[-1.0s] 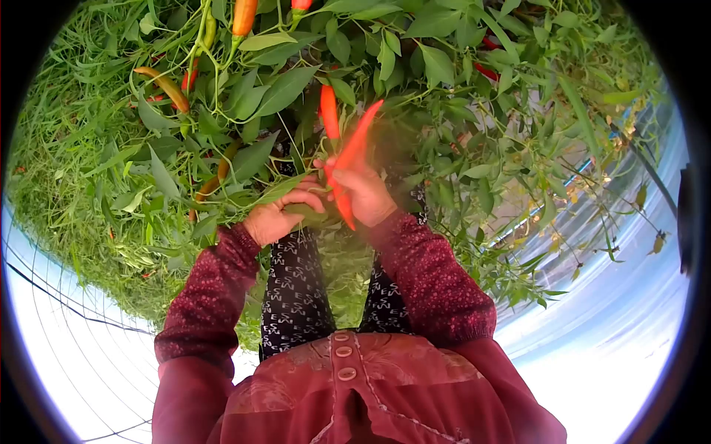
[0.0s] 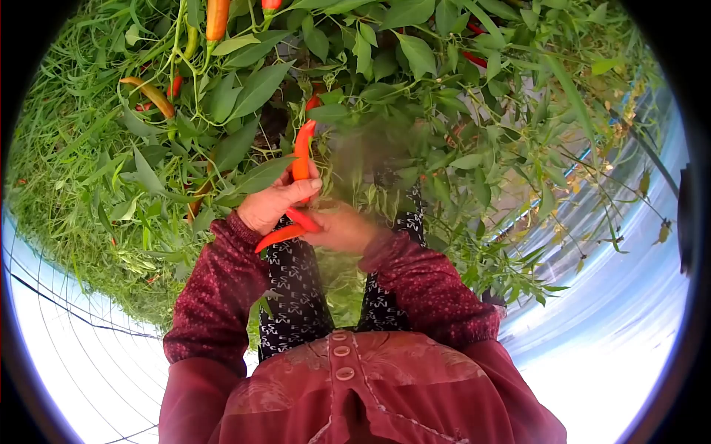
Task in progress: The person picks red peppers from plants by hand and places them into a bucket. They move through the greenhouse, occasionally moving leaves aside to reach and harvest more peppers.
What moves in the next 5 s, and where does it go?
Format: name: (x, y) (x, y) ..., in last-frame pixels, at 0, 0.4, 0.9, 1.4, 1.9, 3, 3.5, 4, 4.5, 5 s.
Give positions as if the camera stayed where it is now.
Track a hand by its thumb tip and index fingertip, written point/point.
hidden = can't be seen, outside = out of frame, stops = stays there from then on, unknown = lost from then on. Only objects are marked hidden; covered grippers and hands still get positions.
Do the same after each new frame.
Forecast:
bunch of long red peppers: (292, 228) (310, 235) (297, 236) (316, 228) (311, 190) (293, 186) (359, 194) (424, 172) (440, 166) (349, 130)
small bunch of orange-red peppers: (302, 153) (293, 183) (341, 131) (284, 127) (248, 192) (296, 215) (361, 124) (343, 88) (226, 110) (207, 129)
left hand: (314, 182)/(312, 171) (319, 205)/(317, 205) (323, 140)/(315, 130) (301, 152)/(296, 133) (286, 200)/(282, 188) (320, 231)/(316, 221) (350, 145)/(345, 133) (342, 112)/(336, 99) (240, 122)/(250, 100) (231, 163)/(239, 134)
right hand: (307, 242)/(302, 229) (311, 241)/(310, 228) (310, 237)/(304, 225) (321, 242)/(315, 227) (317, 214)/(301, 198) (303, 208)/(302, 203) (348, 205)/(345, 192) (414, 180)/(411, 161) (440, 172)/(428, 155) (340, 121)/(327, 115)

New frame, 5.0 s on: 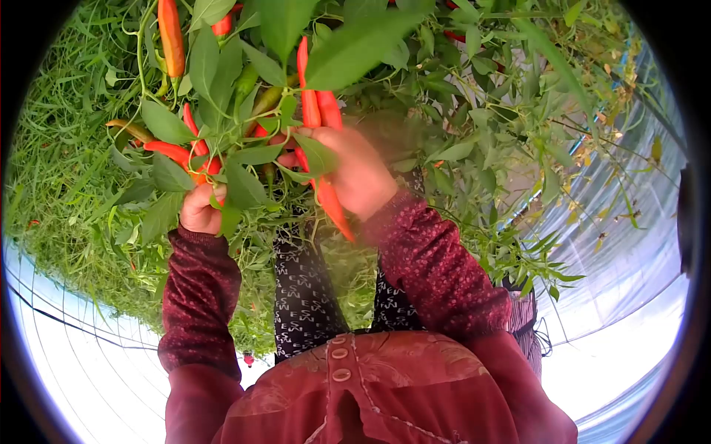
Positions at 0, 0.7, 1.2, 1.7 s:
bunch of long red peppers: (320, 139) (358, 149) (450, 155) hidden
small bunch of orange-red peppers: (187, 159) (270, 175) (310, 161) hidden
left hand: (215, 188)/(219, 158) (286, 202)/(290, 174) (305, 191)/(315, 165) unknown
right hand: (308, 131)/(296, 127) (349, 157)/(335, 149) (440, 185)/(443, 150) unknown

